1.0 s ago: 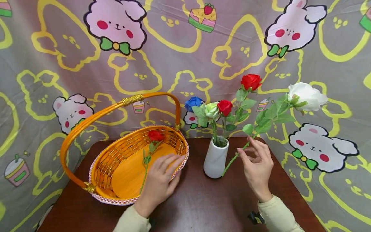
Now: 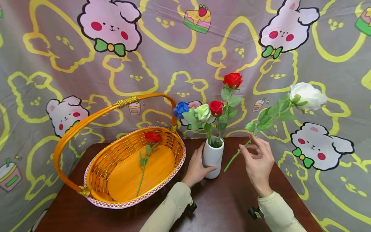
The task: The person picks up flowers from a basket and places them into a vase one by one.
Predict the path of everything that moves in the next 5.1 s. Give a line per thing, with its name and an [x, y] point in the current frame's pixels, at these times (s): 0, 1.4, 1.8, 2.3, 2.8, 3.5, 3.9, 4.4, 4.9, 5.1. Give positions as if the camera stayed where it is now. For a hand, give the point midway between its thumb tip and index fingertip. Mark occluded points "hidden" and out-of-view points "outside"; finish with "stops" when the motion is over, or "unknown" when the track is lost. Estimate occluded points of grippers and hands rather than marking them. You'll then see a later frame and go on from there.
white rose: [275, 117] [272, 104] [270, 100] [257, 104] [244, 106] [237, 107] [237, 107] [236, 108] [234, 110] [233, 110]
right hand: [246, 141] [244, 124] [240, 121] [232, 125] [227, 128] [222, 131] [221, 132] [221, 132] [221, 134] [222, 136]

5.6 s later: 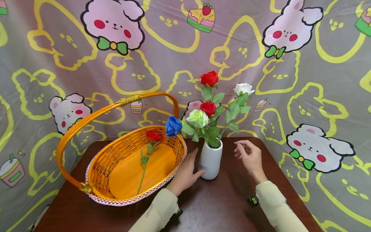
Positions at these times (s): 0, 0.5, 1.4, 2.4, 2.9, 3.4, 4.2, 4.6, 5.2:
left hand: [202, 160] [131, 147] [68, 134] stops
right hand: [236, 145] [215, 166] [141, 149] [139, 158] [138, 161] [139, 162] [142, 157] [141, 155] [140, 153]

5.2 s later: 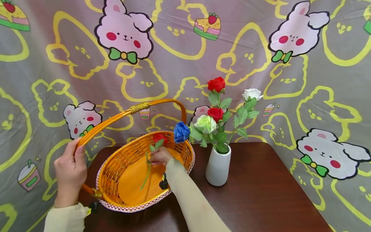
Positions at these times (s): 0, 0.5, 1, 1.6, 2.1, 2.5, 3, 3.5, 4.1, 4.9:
red rose: [151, 159] [151, 154] [151, 151] [161, 159] [165, 161] [167, 162] [168, 176] [180, 171] [227, 137] [263, 127]
right hand: [149, 158] [149, 153] [149, 152] [158, 159] [162, 164] [165, 170] [169, 192] [183, 190] [222, 156] [256, 143]

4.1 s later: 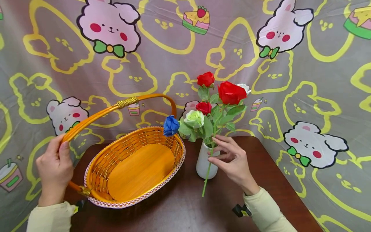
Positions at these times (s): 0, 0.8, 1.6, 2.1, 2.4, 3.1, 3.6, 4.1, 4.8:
red rose: [216, 131] [251, 121] [256, 122] [255, 124] [256, 124] [256, 117] [253, 112] [242, 114] [236, 119]
right hand: [211, 150] [244, 136] [249, 136] [247, 137] [248, 136] [246, 124] [242, 121] [232, 126] [225, 130]

